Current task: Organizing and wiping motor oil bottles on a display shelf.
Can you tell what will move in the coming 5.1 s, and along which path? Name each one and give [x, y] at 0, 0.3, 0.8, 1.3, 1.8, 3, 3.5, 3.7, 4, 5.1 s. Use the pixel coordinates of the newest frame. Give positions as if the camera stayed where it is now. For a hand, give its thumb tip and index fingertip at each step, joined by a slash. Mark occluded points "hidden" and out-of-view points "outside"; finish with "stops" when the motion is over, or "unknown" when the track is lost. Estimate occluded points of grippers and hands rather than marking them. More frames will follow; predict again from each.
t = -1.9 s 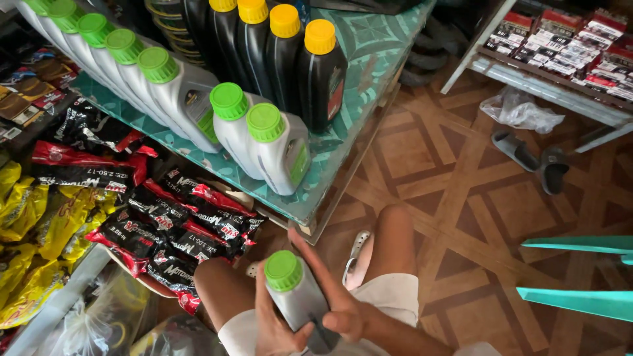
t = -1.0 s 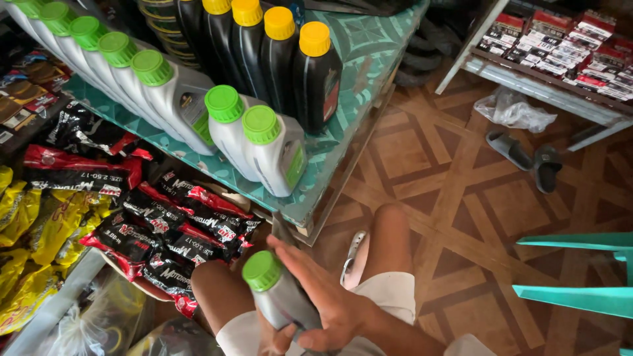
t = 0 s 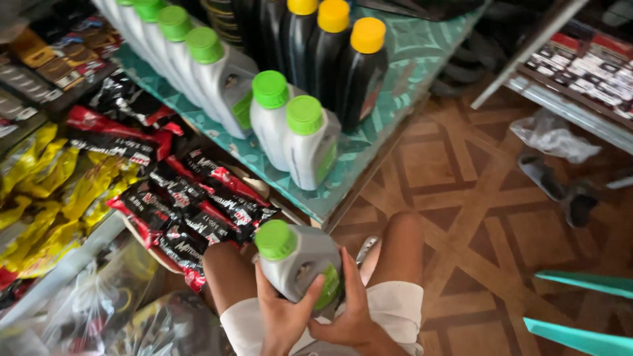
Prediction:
silver oil bottle with green cap: [302, 265] [309, 271] [299, 269] [288, 270] [304, 277] [294, 269] [302, 272] [320, 287] [344, 310] [282, 274]
dark gray wiping cloth: [319, 251] [301, 216] [310, 270] [316, 303] hidden hidden [336, 267] [286, 238] [311, 304] hidden
left hand: [319, 282]/[281, 250] [323, 296]/[298, 251] [312, 288]/[280, 251] [300, 290]/[267, 257] [306, 302]/[284, 248] [300, 288]/[273, 252] [308, 298]/[284, 254] [324, 316]/[308, 268] [326, 328]/[327, 281] [289, 291]/[261, 259]
right hand: [307, 315]/[343, 250] [314, 284]/[316, 213] [324, 280]/[316, 254] [350, 276]/[302, 276] [318, 315]/[321, 239] [339, 293]/[316, 281] [326, 311]/[334, 249] [312, 308]/[318, 216] [340, 293]/[275, 257] [295, 288]/[300, 250]

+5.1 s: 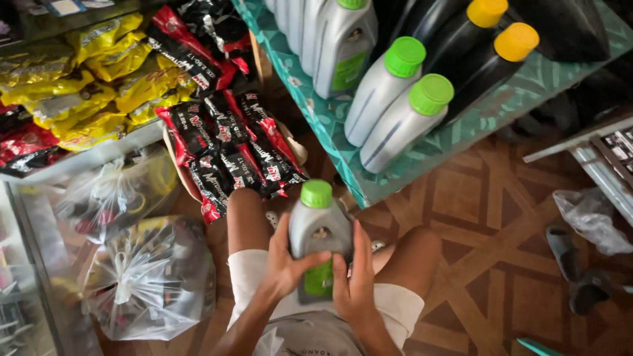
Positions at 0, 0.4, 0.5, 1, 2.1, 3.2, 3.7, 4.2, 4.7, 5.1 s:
silver oil bottle with green cap: [319, 239] [311, 220] [307, 212] [312, 116] [357, 72] stops
dark gray wiping cloth: hidden hidden hidden [367, 245] hidden hidden hidden hidden hidden [420, 161]
left hand: [327, 257]/[309, 217] [321, 241]/[292, 207] [317, 233]/[285, 201] [319, 147]/[287, 107] [362, 100]/[330, 60] [355, 102]/[333, 69] [383, 131]/[349, 100] [376, 129]/[351, 101] [372, 130]/[346, 103] [355, 129]/[332, 104]
right hand: [335, 257]/[352, 225] [336, 251]/[323, 237] [318, 262]/[304, 250] [379, 248]/[373, 239] [481, 116]/[472, 79] [448, 136]/[437, 114] [438, 122]/[423, 108] [425, 109]/[410, 107] [425, 126]/[416, 114] [425, 146]/[424, 132]

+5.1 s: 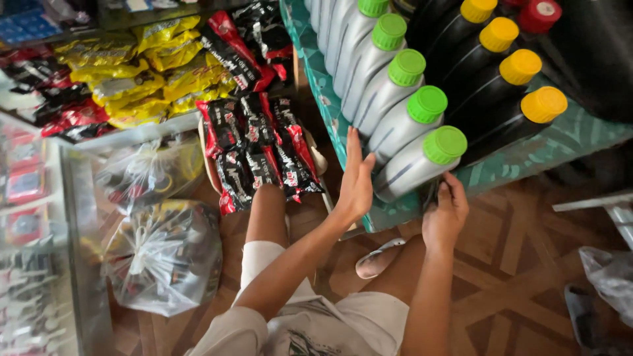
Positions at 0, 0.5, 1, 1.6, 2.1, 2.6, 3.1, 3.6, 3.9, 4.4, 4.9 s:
silver oil bottle with green cap: [369, 64] [369, 64] [369, 64] [369, 64] [360, 79] [357, 86] [342, 83] [270, 164] [314, 214] [327, 228] [324, 240]
dark gray wiping cloth: [432, 196] [429, 200] hidden hidden hidden hidden [545, 159] [442, 290] [383, 258] hidden hidden
left hand: [371, 155]/[355, 128] [375, 160]/[352, 130] [349, 135]/[335, 110] [345, 126]/[334, 100] [351, 119]/[330, 93] [348, 126]/[330, 93] [340, 125]/[324, 93] [271, 190]/[270, 162] [304, 231]/[304, 202] [322, 244]/[308, 210] [313, 245]/[319, 223]
right hand: [440, 182]/[441, 169] [439, 184]/[440, 174] [450, 152]/[451, 137] [463, 89]/[449, 94] [455, 93]/[429, 95] [491, 103]/[436, 75] [588, 179]/outside [470, 287]/[468, 272] [380, 257]/[406, 237] [322, 267]/[354, 232] [308, 263]/[344, 226]

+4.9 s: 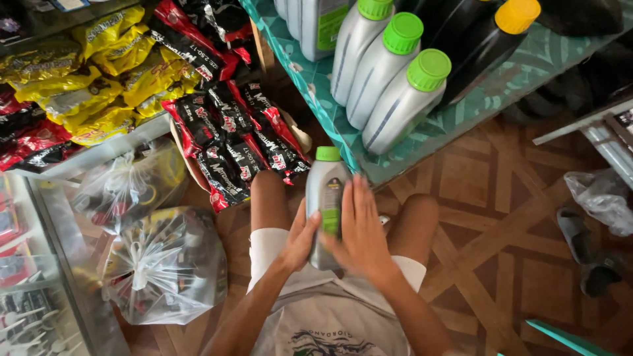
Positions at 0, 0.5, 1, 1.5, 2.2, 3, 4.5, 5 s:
silver oil bottle with green cap: [328, 208] [325, 206] [323, 206] [328, 217] [319, 207] [322, 198] [316, 210] [314, 217]
left hand: [318, 215]/[319, 193] [302, 215]/[307, 196] [292, 209]/[315, 192] [319, 238]/[318, 203] [306, 227]/[308, 196] [311, 222]/[307, 188] [310, 230]/[314, 195] [293, 220]/[306, 216]
right hand: [318, 230]/[347, 186] [312, 298]/[323, 250] [297, 242]/[311, 187] [328, 250]/[353, 194] [332, 265]/[349, 213] [328, 250]/[336, 226] [333, 276]/[342, 219] [314, 284]/[316, 229]

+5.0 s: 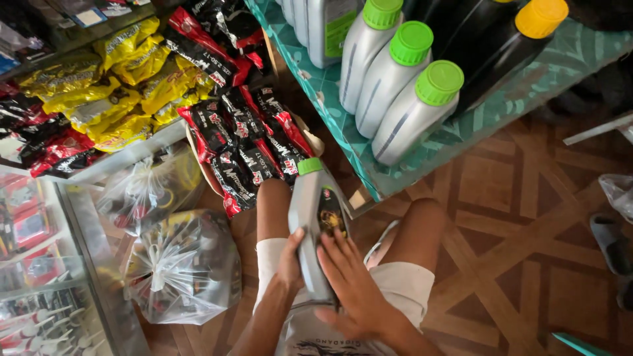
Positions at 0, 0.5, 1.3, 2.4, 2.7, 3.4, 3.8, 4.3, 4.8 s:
silver oil bottle with green cap: [319, 229] [326, 235] [316, 233] [320, 221] [331, 228] [328, 227] [350, 228] [354, 236] [311, 233]
dark gray wiping cloth: hidden hidden hidden hidden [364, 284] hidden hidden [353, 301] hidden
left hand: [299, 233]/[313, 227] [308, 238]/[325, 232] [291, 242]/[307, 228] [325, 234]/[307, 210] [333, 245]/[320, 209] [331, 241]/[317, 209] [359, 258]/[328, 189] [366, 273]/[338, 196] [311, 259]/[309, 214]
right hand: [317, 304]/[318, 246] [306, 270]/[321, 209] [327, 294]/[346, 245] [327, 268]/[358, 223] [362, 274]/[359, 236] [339, 280]/[345, 247] [342, 276]/[369, 243] [356, 287]/[378, 204] [332, 320]/[350, 252]

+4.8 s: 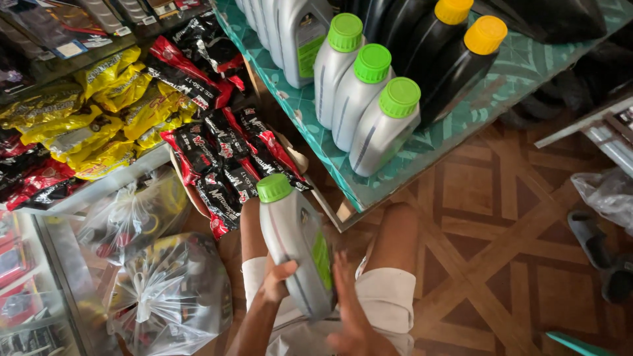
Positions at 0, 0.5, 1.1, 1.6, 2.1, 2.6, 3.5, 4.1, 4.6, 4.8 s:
silver oil bottle with green cap: [297, 247] [319, 254] [314, 252] [331, 238] [324, 242] [324, 253] [322, 254] [341, 234] [338, 256] [316, 245]
dark gray wiping cloth: hidden hidden hidden [355, 291] hidden hidden hidden hidden [356, 316] [337, 304]
left hand: [297, 272]/[294, 228] [309, 269]/[317, 241] [300, 267]/[314, 237] [336, 263]/[324, 222] [336, 269]/[324, 234] [332, 274]/[314, 231] [330, 278]/[319, 226] [373, 265]/[302, 199] [351, 303]/[332, 218] [330, 294]/[318, 225]
right hand: [319, 330]/[333, 262] [319, 338]/[327, 259] [311, 326]/[336, 258] [324, 293]/[376, 241] [319, 266]/[349, 197] [351, 284]/[353, 245] [340, 284]/[344, 243] [338, 272]/[362, 244] [362, 308]/[355, 205] [323, 337]/[339, 254]

